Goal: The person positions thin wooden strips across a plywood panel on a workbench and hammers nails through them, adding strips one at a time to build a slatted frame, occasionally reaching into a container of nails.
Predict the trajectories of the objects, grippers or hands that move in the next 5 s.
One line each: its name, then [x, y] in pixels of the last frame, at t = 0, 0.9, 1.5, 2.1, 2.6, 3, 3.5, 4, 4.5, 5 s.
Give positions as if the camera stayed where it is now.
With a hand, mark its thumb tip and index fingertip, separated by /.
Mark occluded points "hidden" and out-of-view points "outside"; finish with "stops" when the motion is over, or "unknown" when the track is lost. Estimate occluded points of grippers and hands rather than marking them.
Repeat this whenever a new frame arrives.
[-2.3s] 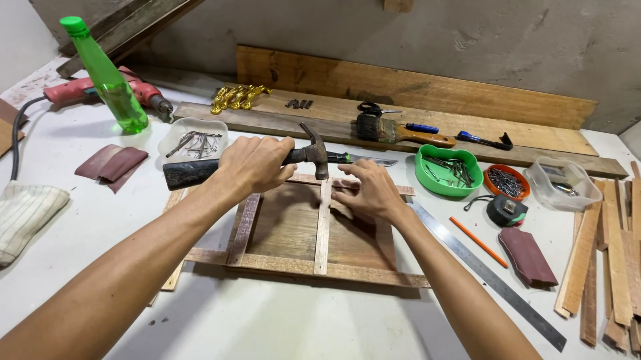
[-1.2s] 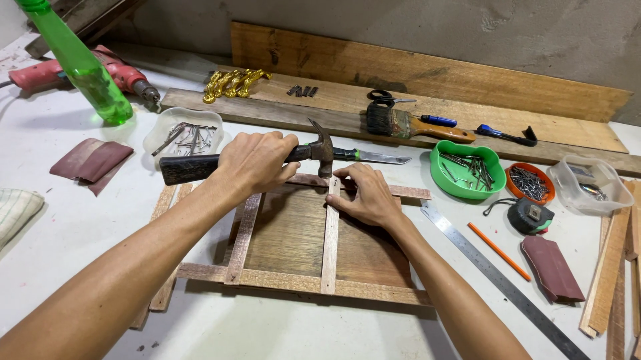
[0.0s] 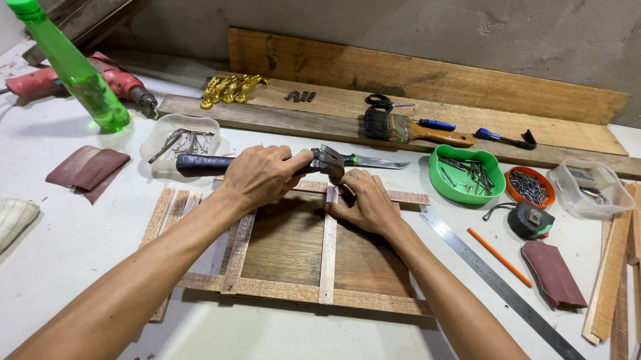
claw hammer with black handle: [262, 165] [265, 168] [264, 162] [262, 168] [266, 165] [263, 179] [239, 192] [66, 238] [44, 270] [59, 260]
left hand: [301, 167]/[304, 153] [304, 177]/[310, 157] [304, 168]/[308, 153] [303, 178]/[311, 157] [304, 168]/[308, 154] [297, 185]/[298, 169] [284, 187]/[286, 168] [153, 217]/[141, 185] [98, 245]/[91, 221] [103, 234]/[97, 231]
right hand: [331, 207]/[335, 185] [327, 210]/[333, 183] [321, 213]/[331, 187] [326, 209]/[331, 184] [323, 209]/[333, 185] [327, 208]/[337, 190] [339, 205]/[342, 167] [208, 205]/[198, 165] [156, 227]/[148, 194] [153, 219]/[159, 204]

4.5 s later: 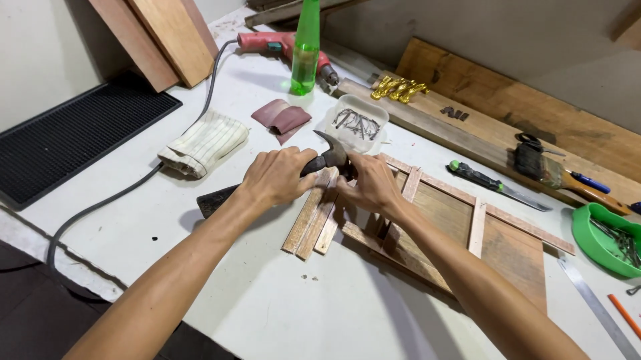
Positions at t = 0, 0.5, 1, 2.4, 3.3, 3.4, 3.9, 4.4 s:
claw hammer with black handle: [278, 180] [276, 181] [300, 165] [278, 193] stops
slatted frame of wooden strips: [475, 243] [475, 243] [475, 243] [481, 262] [480, 259] stops
left hand: [312, 178]/[309, 158] [304, 171]/[296, 167] [321, 175]/[322, 139] [452, 312]/[447, 291] [467, 311]/[444, 291] [469, 311]/[445, 291] [477, 312]/[473, 296] [476, 300]/[465, 298]
right hand: [342, 181]/[342, 153] [337, 173]/[338, 164] [352, 178]/[356, 149] [483, 332]/[489, 308] [483, 321]/[490, 308] [484, 321]/[489, 308] [478, 318]/[492, 307] [481, 318]/[492, 300]

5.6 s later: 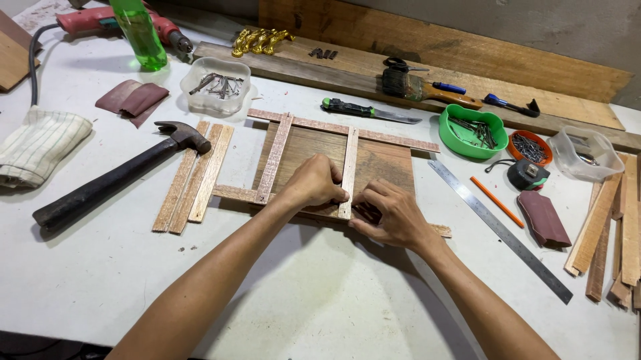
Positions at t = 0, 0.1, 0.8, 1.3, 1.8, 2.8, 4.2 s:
slatted frame of wooden strips: [349, 173] [349, 173] [350, 173] [351, 174] [350, 173] [349, 159] [349, 159]
left hand: [345, 200]/[338, 188] [345, 200]/[338, 184] [349, 197]/[340, 191] [351, 195]/[337, 199] [349, 193]/[337, 198] [412, 202]/[410, 186] [541, 128]/[536, 133]
right hand: [353, 223]/[358, 206] [353, 222]/[358, 206] [351, 229]/[353, 201] [352, 228]/[355, 209] [350, 227]/[352, 198] [433, 223]/[437, 205] [567, 142]/[567, 133]

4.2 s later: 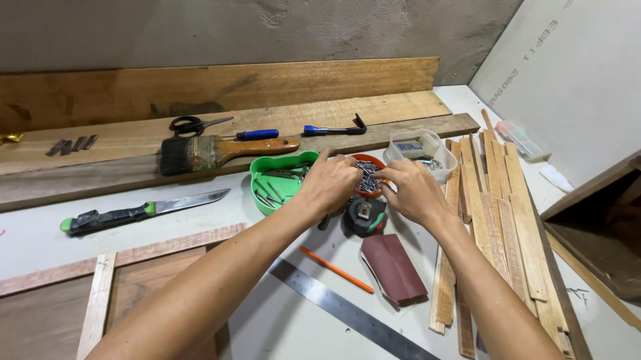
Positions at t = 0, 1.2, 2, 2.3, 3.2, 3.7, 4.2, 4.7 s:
small metal nail: hidden [370, 176] [181, 318] outside outside outside outside outside
left hand: [351, 179]/[351, 184] [367, 181]/[365, 176] [184, 340]/[189, 326] outside outside outside outside outside
right hand: [381, 187]/[379, 176] [375, 174]/[372, 169] [191, 328]/[186, 312] outside outside outside outside outside

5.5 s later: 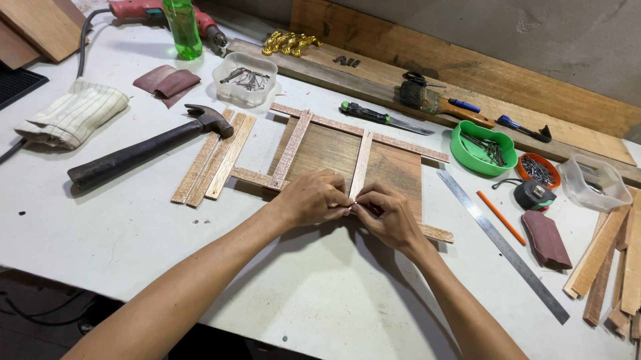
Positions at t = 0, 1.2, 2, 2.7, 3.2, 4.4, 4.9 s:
claw hammer with black handle: [150, 148] [150, 148] [141, 147] [150, 145] [194, 141] [296, 168] [303, 175]
left hand: [348, 213]/[349, 208] [349, 194]/[341, 207] [190, 135]/[182, 123] [183, 130]/[170, 124] [235, 137]/[221, 119] [337, 178]/[345, 157] [344, 179]/[346, 160]
right hand: [355, 209]/[356, 207] [375, 207]/[362, 203] [224, 135]/[209, 123] [211, 119]/[220, 115] [265, 131]/[275, 109] [357, 197]/[358, 190] [360, 197]/[360, 189]

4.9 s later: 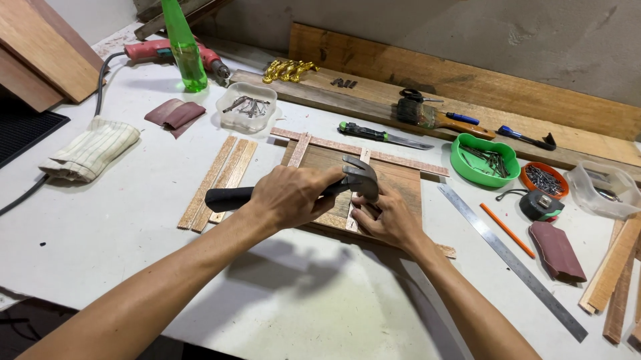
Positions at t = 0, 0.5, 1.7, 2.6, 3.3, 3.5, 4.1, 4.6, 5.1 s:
claw hammer with black handle: [292, 193] [288, 193] [168, 208] [119, 207] [130, 214] stops
slatted frame of wooden strips: [356, 197] [356, 197] [356, 197] [356, 197] [356, 197] [356, 197] [355, 189] [351, 183] [352, 180]
left hand: [334, 196]/[335, 176] [333, 196]/[334, 175] [212, 197]/[206, 175] [142, 179]/[130, 186] [241, 174]/[233, 164] [303, 207]/[294, 190] [337, 232]/[335, 221] [332, 224]/[331, 210] [339, 221]/[336, 205]
right hand: [354, 213]/[354, 204] [354, 212]/[355, 204] [264, 196]/[256, 171] [181, 159]/[181, 150] [263, 167]/[256, 153] [317, 181]/[317, 172] [365, 235]/[365, 222] [359, 230]/[358, 213] [357, 223]/[355, 209]

